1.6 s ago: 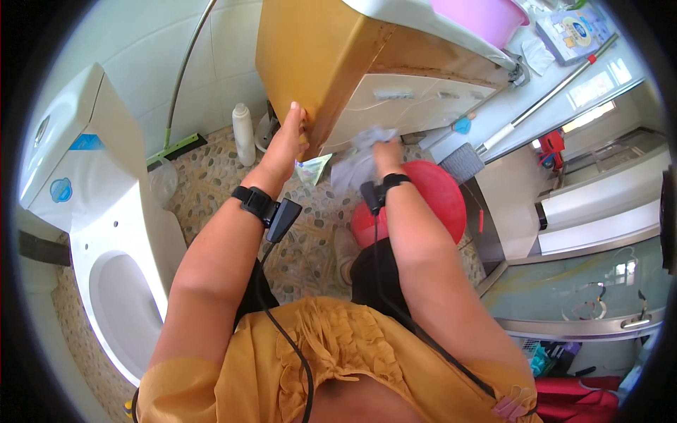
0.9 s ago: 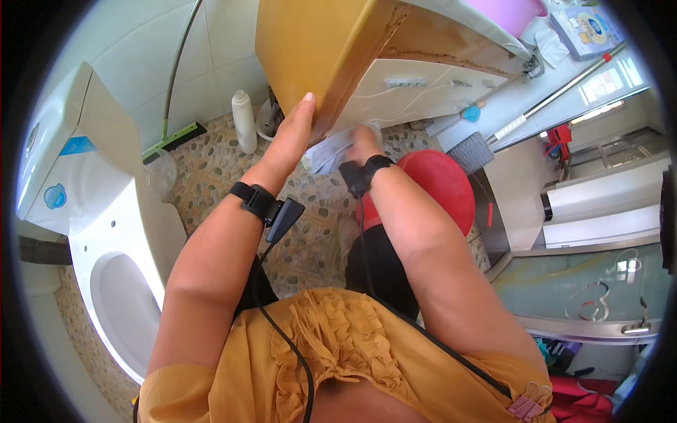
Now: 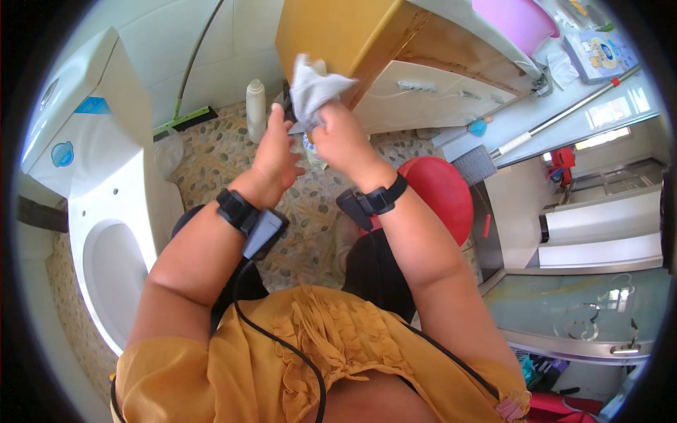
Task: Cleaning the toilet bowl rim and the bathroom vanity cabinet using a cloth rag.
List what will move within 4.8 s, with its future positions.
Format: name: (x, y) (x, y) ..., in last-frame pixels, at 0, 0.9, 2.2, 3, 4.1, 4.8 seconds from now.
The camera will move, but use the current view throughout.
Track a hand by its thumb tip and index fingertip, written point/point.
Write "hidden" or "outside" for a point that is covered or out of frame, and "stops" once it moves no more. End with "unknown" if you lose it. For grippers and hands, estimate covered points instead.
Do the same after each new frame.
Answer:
light grey cloth rag: (314, 91) (300, 112) (309, 73) outside (288, 60) (300, 103)
left hand: (284, 101)/(304, 114) (311, 92)/(319, 89) (329, 51)/(325, 46) outside (282, 41)/(292, 37) (299, 81)/(311, 82)
right hand: (320, 119)/(304, 99) (358, 105)/(349, 94) (401, 103)/(390, 91) (389, 109)/(380, 97) (377, 92)/(372, 86) (346, 107)/(335, 97)

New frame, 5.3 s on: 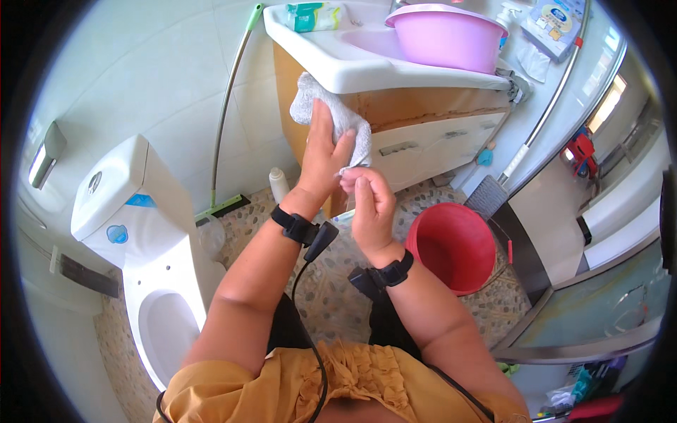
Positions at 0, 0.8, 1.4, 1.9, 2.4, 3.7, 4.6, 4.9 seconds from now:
light grey cloth rag: (334, 114) (321, 169) (328, 138) (329, 190) (336, 211) (356, 186) (360, 139) (349, 188)
left hand: (351, 132)/(324, 100) (349, 180)/(322, 160) (345, 150)/(321, 122) (338, 191)/(315, 168) (321, 178)/(340, 180) (363, 204)/(355, 193) (308, 173)/(310, 162) (287, 166)/(291, 156)
right hand: (361, 176)/(348, 171) (355, 181)/(342, 181) (389, 181)/(375, 179) (359, 168)/(347, 170) (328, 205)/(336, 170) (348, 203)/(354, 180) (346, 157)/(353, 141) (348, 198)/(346, 190)

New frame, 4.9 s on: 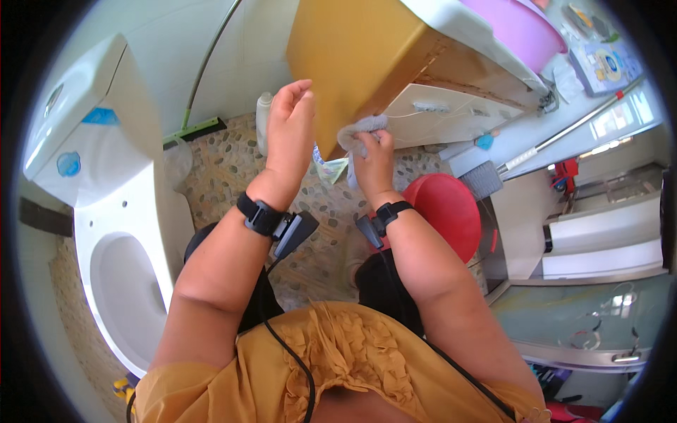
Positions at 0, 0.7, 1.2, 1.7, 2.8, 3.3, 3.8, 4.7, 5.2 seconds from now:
light grey cloth rag: (360, 133) (345, 170) (317, 137) (346, 79) (301, 130) (324, 148) (392, 55) (338, 133) (279, 113)
left hand: (308, 90)/(314, 80) (289, 75)/(296, 70) (305, 75)/(306, 71) (345, 79)/(333, 50) (304, 114)/(315, 113) (319, 129)/(329, 130) (388, 82)/(408, 47) (334, 149)/(356, 136) (275, 91)/(277, 80)
right hand: (355, 144)/(356, 135) (343, 158)/(350, 149) (324, 124)/(321, 114) (414, 119)/(392, 96) (427, 125)/(403, 112) (418, 117)/(396, 104) (424, 122)/(411, 109) (423, 120)/(416, 109) (416, 120)/(411, 108)

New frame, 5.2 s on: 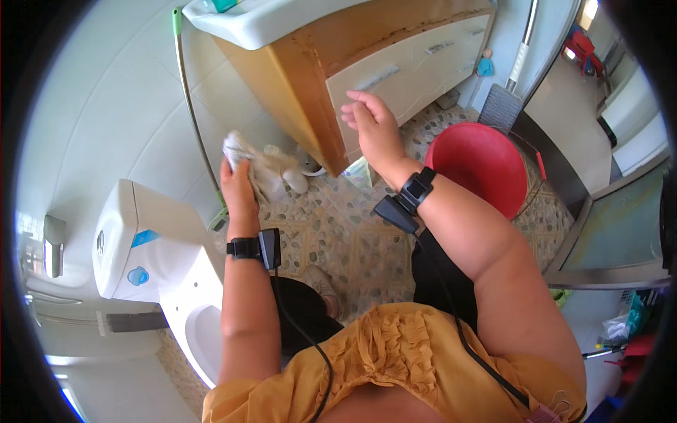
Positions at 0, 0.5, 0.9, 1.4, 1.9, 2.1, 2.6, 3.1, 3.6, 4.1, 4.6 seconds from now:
light grey cloth rag: (259, 167) (288, 75) (301, 103) (297, 143) (275, 66) (271, 104) (307, 130) (291, 87) (276, 98) (304, 148) (315, 148)
left hand: (243, 155)/(241, 145) (315, 87)/(264, 65) (316, 109)/(275, 96) (281, 137)/(293, 131) (269, 65)/(254, 59) (259, 101)/(267, 97) (292, 126)/(304, 115) (293, 88)/(274, 72) (258, 89)/(271, 81) (297, 130)/(306, 123) (298, 138)/(305, 129)
right hand: (355, 100)/(347, 92) (349, 109)/(334, 108) (359, 108)/(346, 105) (340, 108)/(328, 106) (357, 111)/(348, 109) (354, 116)/(344, 115) (349, 108)/(338, 106) (345, 103)/(331, 101) (356, 108)/(342, 108) (340, 111)/(326, 111) (333, 108)/(329, 96)

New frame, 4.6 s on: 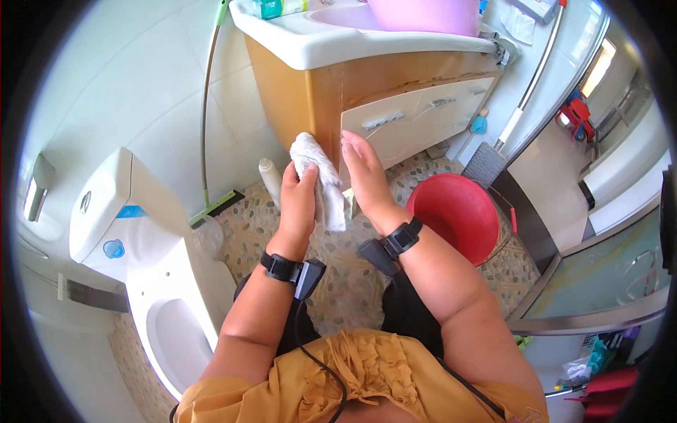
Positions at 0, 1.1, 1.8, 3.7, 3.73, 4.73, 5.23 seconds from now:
light grey cloth rag: (319, 174) (328, 164) (359, 172) (376, 125) (378, 123) (366, 135) (362, 93)
left hand: (308, 162)/(315, 156) (325, 170)/(323, 158) (359, 203)/(360, 185) (322, 165)/(307, 149) stops
right hand: (347, 143)/(345, 132) (349, 158)/(346, 150) (374, 155)/(363, 155) (374, 117)/(383, 106) (381, 114)/(390, 104) (387, 115)/(377, 110) (356, 106)/(373, 75)

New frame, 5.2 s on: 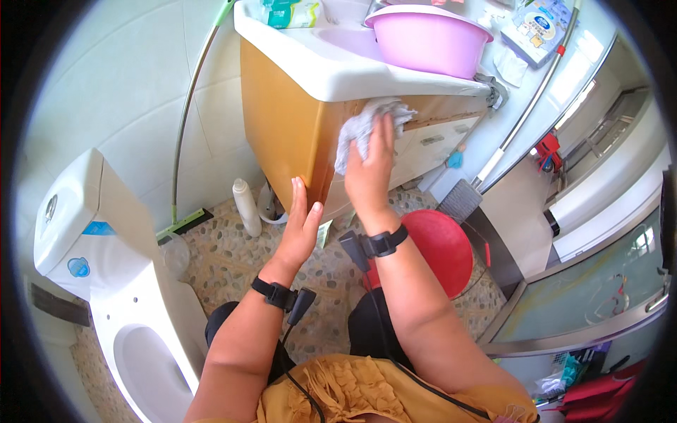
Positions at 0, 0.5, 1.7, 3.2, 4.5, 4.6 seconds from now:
light grey cloth rag: (366, 127) (350, 185) (329, 146) (309, 171) (298, 177) (295, 168)
right hand: (358, 139)/(381, 110) (354, 201)/(339, 190) (330, 166)/(333, 133) (352, 172)/(348, 164) (365, 175)/(354, 169) (364, 174)/(352, 169)

